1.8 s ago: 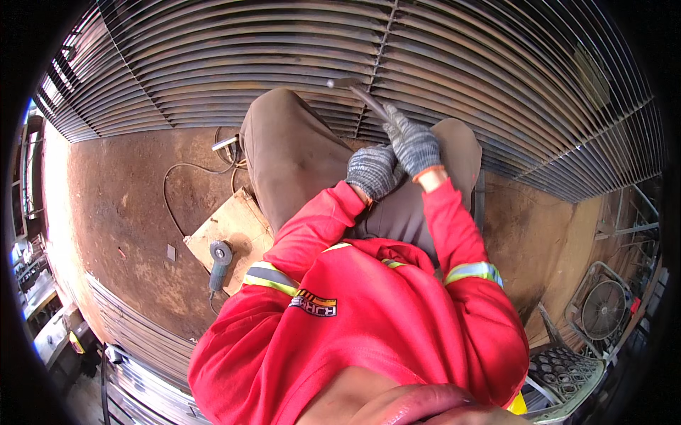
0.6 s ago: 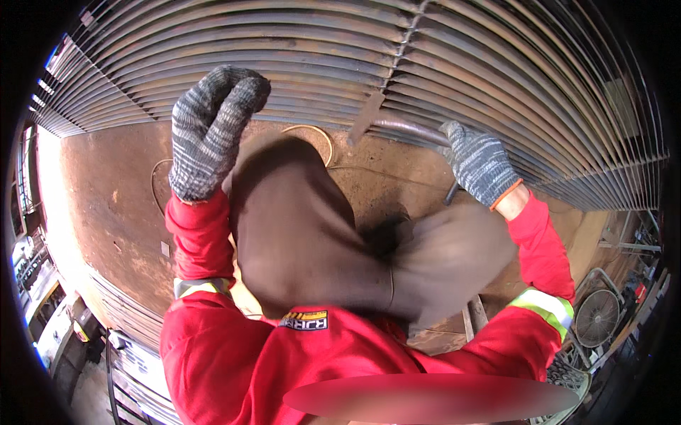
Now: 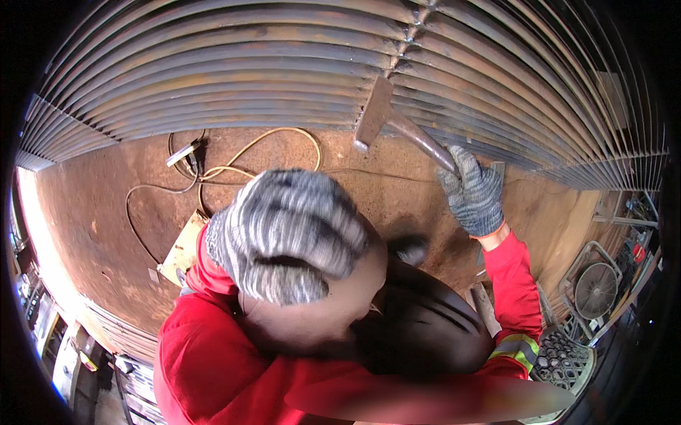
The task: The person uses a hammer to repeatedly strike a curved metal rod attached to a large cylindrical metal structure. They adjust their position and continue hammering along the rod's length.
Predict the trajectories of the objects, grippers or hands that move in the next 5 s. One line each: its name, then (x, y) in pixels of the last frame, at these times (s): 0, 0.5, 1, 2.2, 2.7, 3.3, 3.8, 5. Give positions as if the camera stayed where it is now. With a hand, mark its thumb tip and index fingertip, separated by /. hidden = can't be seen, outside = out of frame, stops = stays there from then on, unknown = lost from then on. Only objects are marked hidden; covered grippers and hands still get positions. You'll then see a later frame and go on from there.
chipping hammer with flat chisel head: (406, 129) (397, 114) (396, 124) (387, 114) (404, 86) (383, 110) (377, 125) (375, 119)
left hand: (319, 289)/(351, 263) (285, 354)/(322, 331) (279, 363)/(314, 356) (260, 378)/(286, 387) (263, 382)/(291, 389) (260, 391)/(292, 389) (258, 387)/(293, 382) (256, 389)/(287, 382)
right hand: (439, 171)/(450, 150) (431, 163)/(440, 139) (429, 161)/(437, 139) (421, 153)/(438, 128) (426, 130)/(444, 110) (408, 148)/(423, 126) (400, 156)/(412, 138) (400, 151)/(412, 136)

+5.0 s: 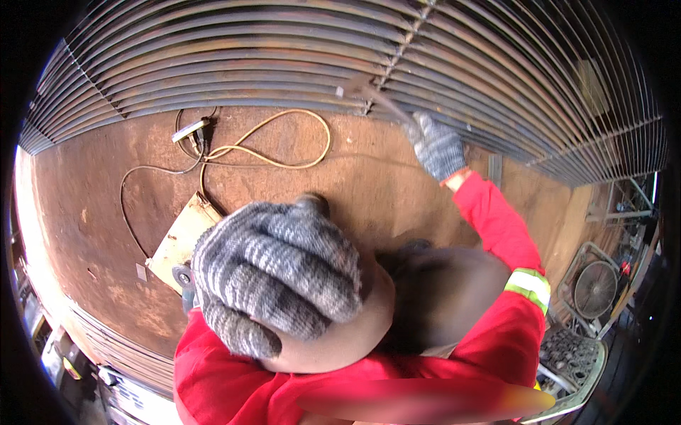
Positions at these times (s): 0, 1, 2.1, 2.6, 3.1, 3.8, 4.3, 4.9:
chipping hammer with flat chisel head: (383, 101) (393, 88) (386, 90) (401, 74) (381, 117) (368, 130) (389, 105) (357, 115)
right hand: (407, 130)/(417, 118) (411, 120)/(426, 117) (410, 127)/(424, 119) (421, 108)/(434, 108) (400, 140)/(414, 135) (399, 154)/(414, 147) (409, 133)/(424, 125) (384, 137)/(403, 131)

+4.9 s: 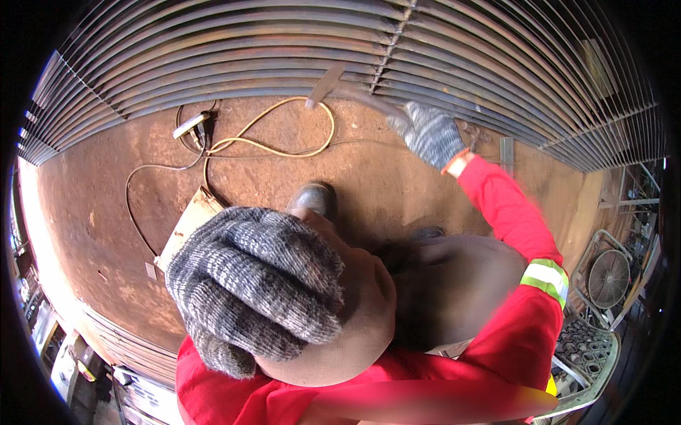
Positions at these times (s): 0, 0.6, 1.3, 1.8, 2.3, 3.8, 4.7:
chipping hammer with flat chisel head: (360, 98) (386, 94) (359, 98) (388, 88) hidden (413, 136) (401, 136)
left hand: (260, 360)/(319, 335) (256, 360)/(315, 335) (260, 368)/(317, 344) (261, 369)/(320, 347) (271, 252)/(315, 238) (270, 290)/(269, 281) (294, 275)/(289, 254)
right hand: (389, 119)/(409, 112) (401, 116)/(417, 119) (392, 124)/(408, 113) (406, 112)/(421, 116) (396, 153)/(406, 144) (517, 214)/(520, 212) (423, 150)/(428, 142)

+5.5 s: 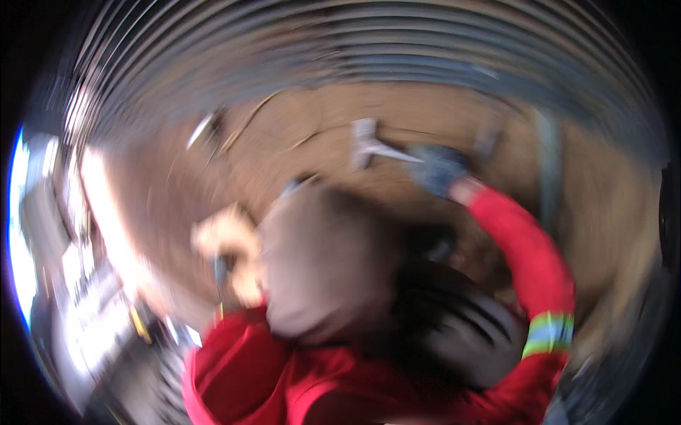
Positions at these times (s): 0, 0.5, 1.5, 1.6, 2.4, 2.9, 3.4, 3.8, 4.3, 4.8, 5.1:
chipping hammer with flat chisel head: (385, 151) (419, 143) (372, 139) (373, 144) (458, 210) (421, 180) (397, 151) (353, 121) (374, 103) (376, 94) (396, 103)
small sledgehammer with thick head: (487, 136) (487, 136) (487, 136) (487, 136) (447, 133) (334, 174) (388, 191) (392, 190) (391, 190) (395, 189) (402, 191)
left hand: (318, 228)/(320, 209) (429, 187)/(450, 167) (485, 143)/(491, 126) (491, 150)/(494, 133) (421, 136)/(435, 120) (314, 174)/(333, 162) (377, 201)/(393, 190) (376, 196)/(379, 185) (380, 200)/(385, 186) (383, 199)/(386, 189) (389, 195)/(391, 183)
right hand: (405, 165)/(412, 166) (442, 160)/(447, 158) (395, 158)/(398, 153) (397, 164)/(400, 159) (451, 272)/(457, 263) (438, 217)/(451, 205) (423, 173)/(439, 159) (380, 134)/(397, 124) (394, 124)/(413, 115) (394, 118)/(413, 116) (409, 122)/(428, 113)

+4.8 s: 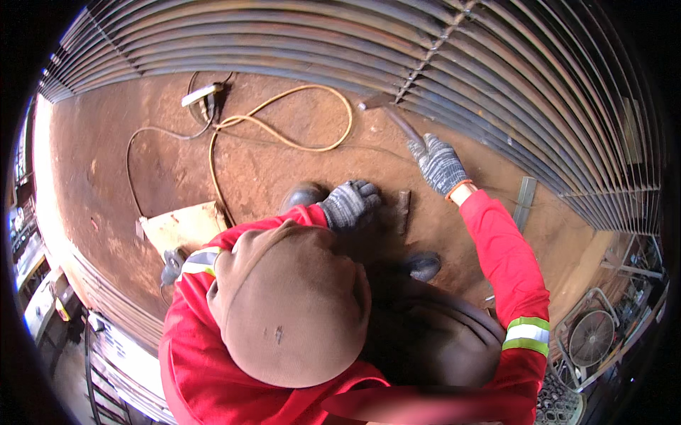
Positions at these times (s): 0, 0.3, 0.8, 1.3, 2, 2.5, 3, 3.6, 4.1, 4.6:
chipping hammer with flat chisel head: (398, 119) (406, 130) (415, 130) (366, 140) (381, 113) (391, 137) (404, 142) (416, 150) (424, 83) (423, 80)
left hand: (373, 218)/(377, 209) (379, 215)/(382, 203) (377, 215)/(382, 203) (370, 185)/(377, 185) (380, 144)/(382, 134) (372, 156)/(366, 144) (382, 158)/(372, 144) (397, 167)/(381, 154) (401, 101)/(382, 81) (403, 96)/(383, 73)
right hand: (413, 148)/(424, 148) (418, 152)/(431, 147) (425, 154)/(440, 151) (382, 169)/(391, 167) (395, 187)/(401, 175) (494, 148)/(502, 125) (501, 150)/(504, 131) (494, 152)/(503, 131) stops

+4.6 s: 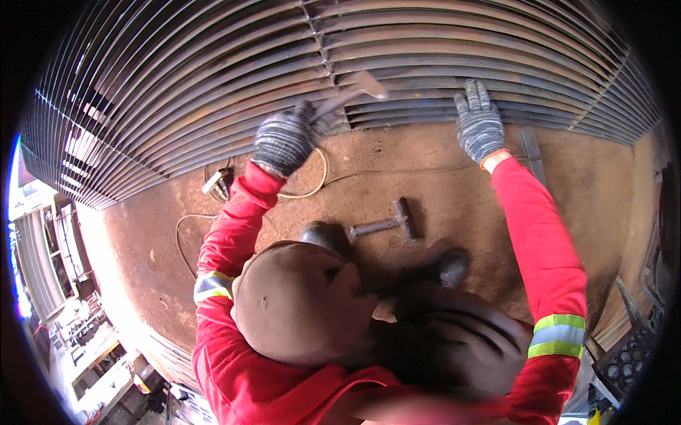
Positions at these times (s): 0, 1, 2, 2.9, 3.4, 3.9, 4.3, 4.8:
chipping hammer with flat chisel head: (340, 99) (326, 90) (342, 86) (329, 91) (420, 24) (435, 130) (444, 155) (447, 149)
left hand: (330, 121)/(309, 113) (316, 110)/(298, 105) (325, 104)/(298, 103) (325, 113)/(319, 123) (457, 66)/(450, 57) (384, 206)/(389, 194) (401, 175)/(395, 161) (382, 152)/(380, 145)
right hand: (464, 119)/(461, 93) (465, 118)/(461, 93) (461, 116)/(457, 93) (418, 141)/(416, 118) (436, 68)/(437, 57) (460, 157)/(466, 144) (458, 176)/(463, 167) (459, 170)/(467, 159)

